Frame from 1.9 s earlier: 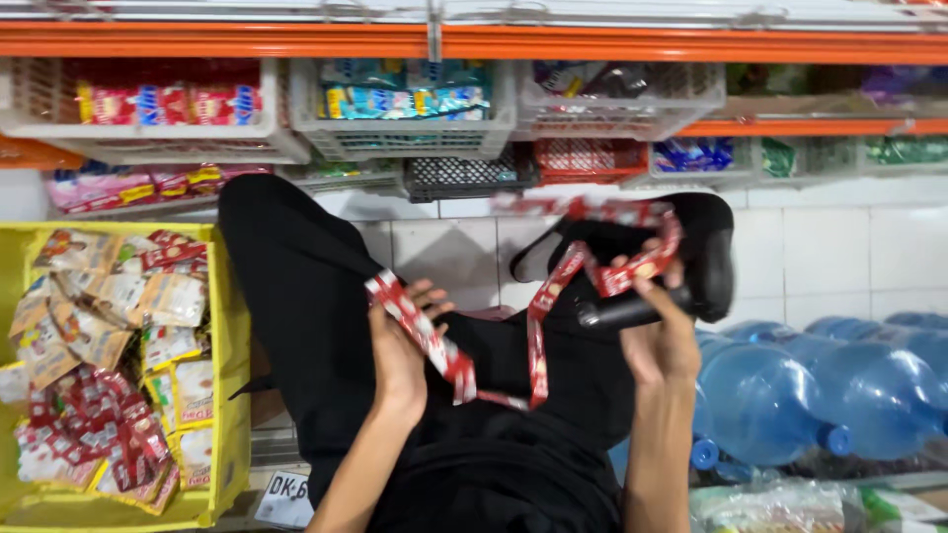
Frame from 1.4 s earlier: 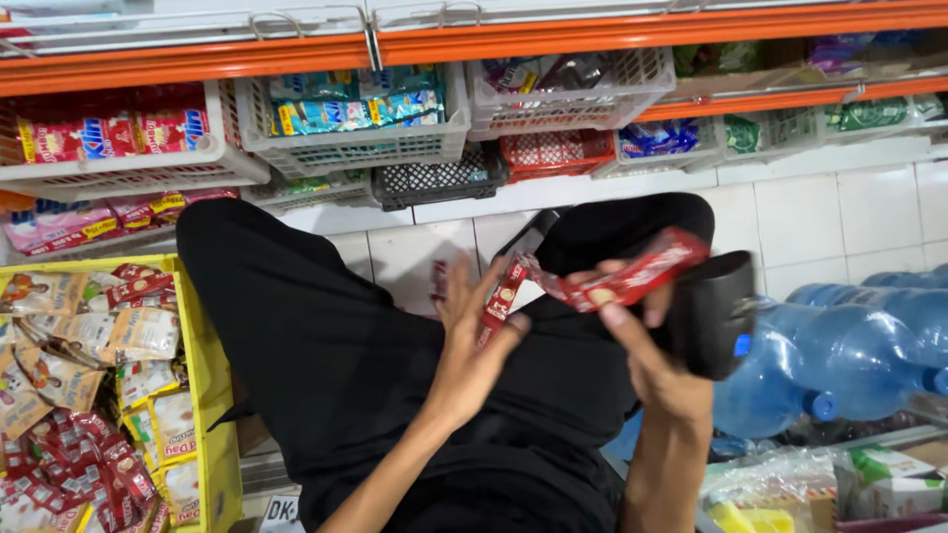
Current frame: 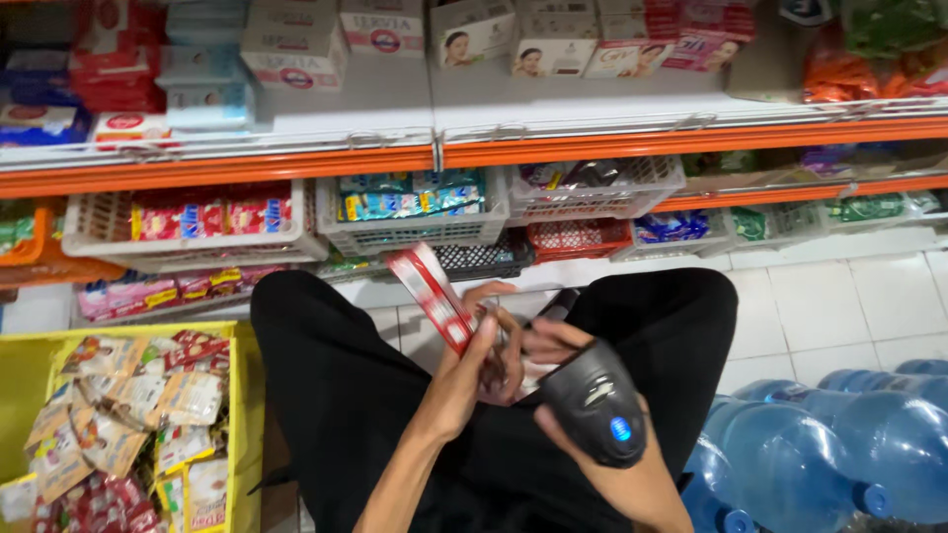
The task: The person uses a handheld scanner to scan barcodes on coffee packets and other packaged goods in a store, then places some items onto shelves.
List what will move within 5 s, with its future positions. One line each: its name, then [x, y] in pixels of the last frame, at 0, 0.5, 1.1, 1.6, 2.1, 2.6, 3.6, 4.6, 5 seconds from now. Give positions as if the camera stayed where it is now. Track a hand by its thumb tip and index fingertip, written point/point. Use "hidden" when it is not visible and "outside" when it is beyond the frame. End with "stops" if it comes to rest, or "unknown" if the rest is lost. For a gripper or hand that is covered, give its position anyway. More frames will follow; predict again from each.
black handheld barcode scanner: [595, 403] [574, 422] [591, 401] [626, 378] [561, 375] [556, 366] [534, 384] [610, 326] [526, 374]
strip of red Nescafe coffee sachets: [441, 303] [488, 288] [527, 324] [592, 299] [483, 321] [512, 332] [501, 324] [515, 326] [486, 306]
left hand: [493, 320]/[513, 300] [468, 306]/[501, 305] [506, 339]/[517, 354] [530, 362]/[563, 320] [495, 345]/[502, 303] [515, 384]/[516, 321] [502, 360]/[517, 302] [519, 370]/[524, 332] [482, 366]/[493, 288]
right hand: [539, 418]/[540, 366] [586, 445]/[586, 400] [596, 433]/[593, 381] [576, 408]/[580, 353] [572, 399]/[560, 349] [551, 391]/[539, 360] [557, 399]/[550, 370] [567, 339]/[566, 329] [538, 389]/[535, 372]

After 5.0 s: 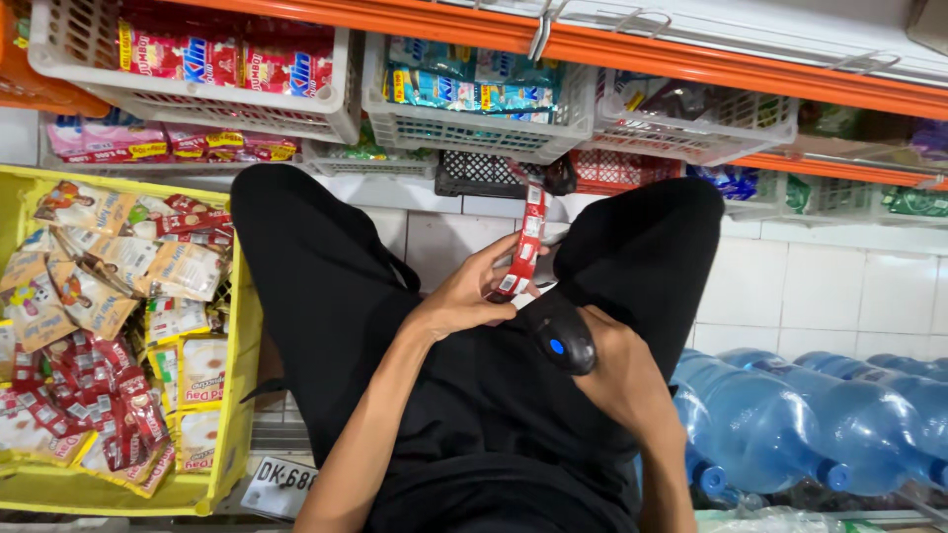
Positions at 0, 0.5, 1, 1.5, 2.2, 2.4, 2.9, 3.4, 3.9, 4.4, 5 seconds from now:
black handheld barcode scanner: [560, 333] [537, 343] [647, 278] [576, 336] [605, 360] [622, 361] [617, 340] [557, 327] [557, 321] [585, 264] [546, 335]
strip of red Nescafe coffee sachets: [526, 252] [521, 264] [534, 271] [530, 280] [582, 305] [583, 319] [573, 295] [530, 264] [519, 279] [508, 264] [513, 275]
left hand: [511, 316]/[537, 232] [510, 329]/[530, 247] [524, 335]/[549, 276] [524, 296]/[528, 289] [578, 307]/[598, 290] [584, 329]/[605, 294] [578, 314]/[581, 236] [536, 282]/[532, 211] [512, 327]/[521, 227] [504, 310]/[503, 242] [516, 311]/[531, 261]
right hand: [571, 351]/[571, 332] [547, 354]/[545, 322] [598, 301]/[596, 288] [560, 356]/[576, 348] [584, 381]/[603, 393] [596, 379]/[601, 370] [589, 351]/[591, 343] [547, 354]/[553, 354] [523, 341]/[530, 309] [543, 300]/[540, 286] [578, 364]/[560, 320]

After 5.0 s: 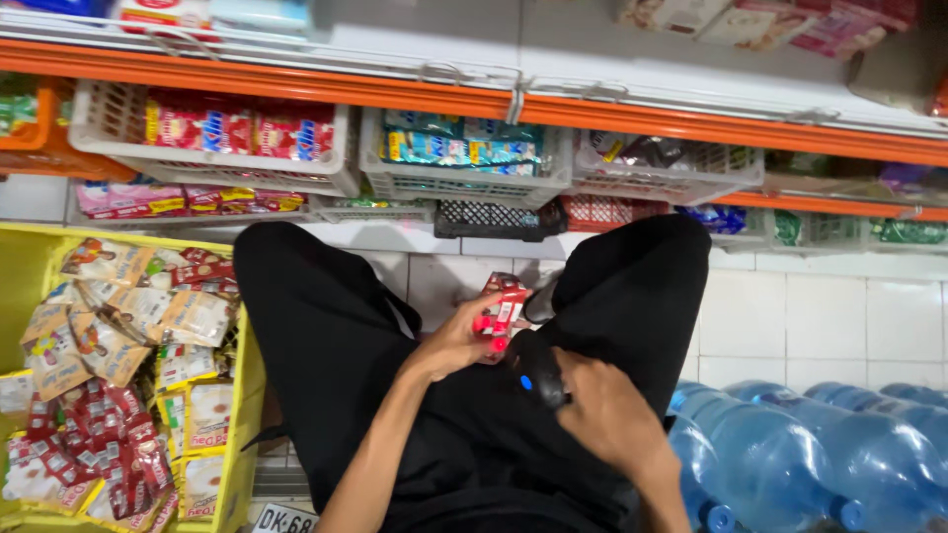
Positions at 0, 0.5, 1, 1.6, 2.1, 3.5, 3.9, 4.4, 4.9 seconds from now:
black handheld barcode scanner: [535, 370] [529, 386] [556, 288] [552, 378] [527, 389] [555, 303] [516, 338] [611, 291] [559, 339]
strip of red Nescafe coffee sachets: [502, 311] [512, 318] [489, 298] [487, 317] [509, 315] [498, 292] [476, 278] [532, 284] [505, 305]
left hand: [506, 347]/[519, 297] [501, 381]/[525, 313] [492, 346]/[495, 290] [485, 374]/[498, 292] [479, 385]/[509, 310] [501, 329]/[522, 270] [473, 324]/[499, 271] [505, 345]/[532, 293] [497, 341]/[515, 268]
right hand: [567, 398]/[547, 355] [537, 416]/[522, 373] [522, 316]/[516, 294] [561, 396]/[555, 368] [528, 407]/[523, 366] [547, 324]/[555, 317] [527, 355]/[527, 337] [595, 287]/[575, 268] [570, 359]/[570, 341]

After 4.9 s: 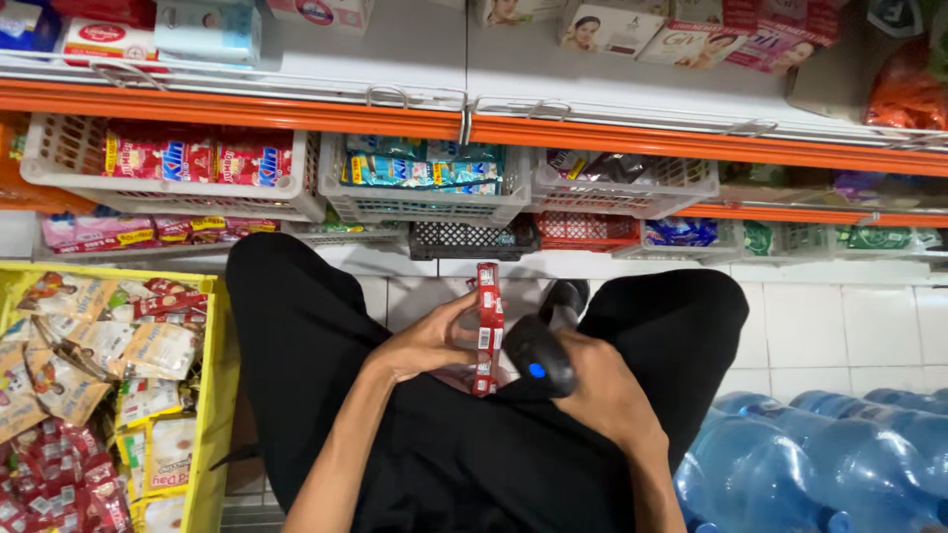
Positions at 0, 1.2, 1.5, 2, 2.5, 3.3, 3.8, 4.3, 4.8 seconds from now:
black handheld barcode scanner: [539, 357] [576, 299] [528, 363] [545, 361] [595, 309] [489, 319] [549, 296] [512, 331] [510, 320]
strip of red Nescafe coffee sachets: [487, 326] [514, 323] [492, 304] [529, 302] [532, 309] [471, 273] [500, 294] [491, 284] [484, 274]
left hand: [481, 362]/[497, 290] [501, 372]/[517, 280] [489, 353]/[485, 260] [521, 355]/[528, 259] [518, 360]/[536, 296] [478, 302]/[486, 268] [501, 336]/[509, 285] [495, 316]/[502, 271] [488, 306]/[493, 259]
right hand: [550, 376]/[550, 359] [552, 308]/[552, 311] [536, 373]/[542, 359] [543, 382]/[544, 345] [582, 311]/[581, 309] [504, 337]/[502, 328] [518, 314]/[514, 318] [519, 344]/[516, 328] [521, 332]/[524, 325]

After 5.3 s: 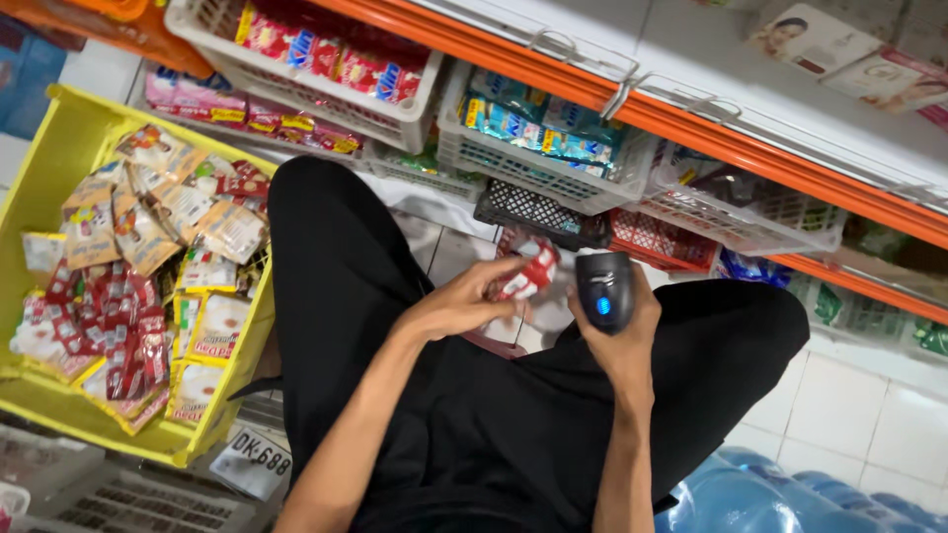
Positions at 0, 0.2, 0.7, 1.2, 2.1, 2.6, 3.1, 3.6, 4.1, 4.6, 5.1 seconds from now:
black handheld barcode scanner: [604, 290] [586, 283] [585, 317] [602, 328] [596, 348] [581, 330] [580, 311] [672, 271] [679, 270] [681, 266] [674, 281]
strip of red Nescafe coffee sachets: [527, 272] [529, 318] [522, 272] [538, 340] [551, 320] [541, 306] [546, 268] [619, 265] [620, 266] [613, 253] [602, 252]
left hand: [523, 314]/[545, 272] [521, 369]/[559, 329] [428, 321]/[574, 305] [567, 376]/[561, 325] [560, 334]/[547, 324] [547, 287]/[554, 285] [552, 243]/[549, 243] [621, 315]/[614, 233] [607, 322]/[618, 274] [605, 298]/[615, 246] [575, 280]/[572, 240]
right hand: [567, 302]/[599, 275] [537, 307]/[551, 281] [539, 348]/[545, 299] [556, 337]/[579, 302] [541, 345]/[565, 306] [531, 338]/[549, 315] [557, 287]/[577, 268] [594, 249]/[616, 232] [601, 247]/[625, 229] [645, 230]/[674, 214] [635, 262]/[657, 246]

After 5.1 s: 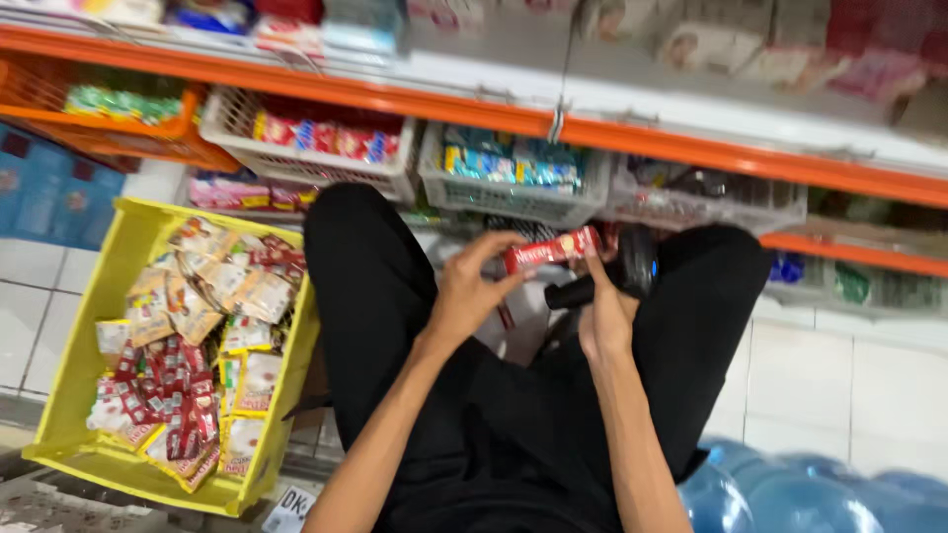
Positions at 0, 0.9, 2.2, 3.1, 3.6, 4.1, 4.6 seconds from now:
black handheld barcode scanner: [628, 266] [546, 272] [654, 255] [650, 266] [678, 258] [689, 259] [663, 255]
strip of red Nescafe coffee sachets: [552, 250] [501, 287] [576, 254] [579, 268] [597, 258] [567, 250] [535, 237]
left hand: [528, 276]/[518, 241] [510, 288]/[486, 240] [538, 290]/[536, 255] [548, 308]/[562, 268] [547, 295]/[548, 268] [505, 273]/[500, 225] [474, 251]/[439, 194]
right hand: [588, 256]/[608, 239] [523, 282]/[533, 266] [592, 256]/[613, 225] [587, 268]/[613, 240] [621, 252]/[639, 229] [654, 241]/[650, 228] [630, 252]/[644, 244]

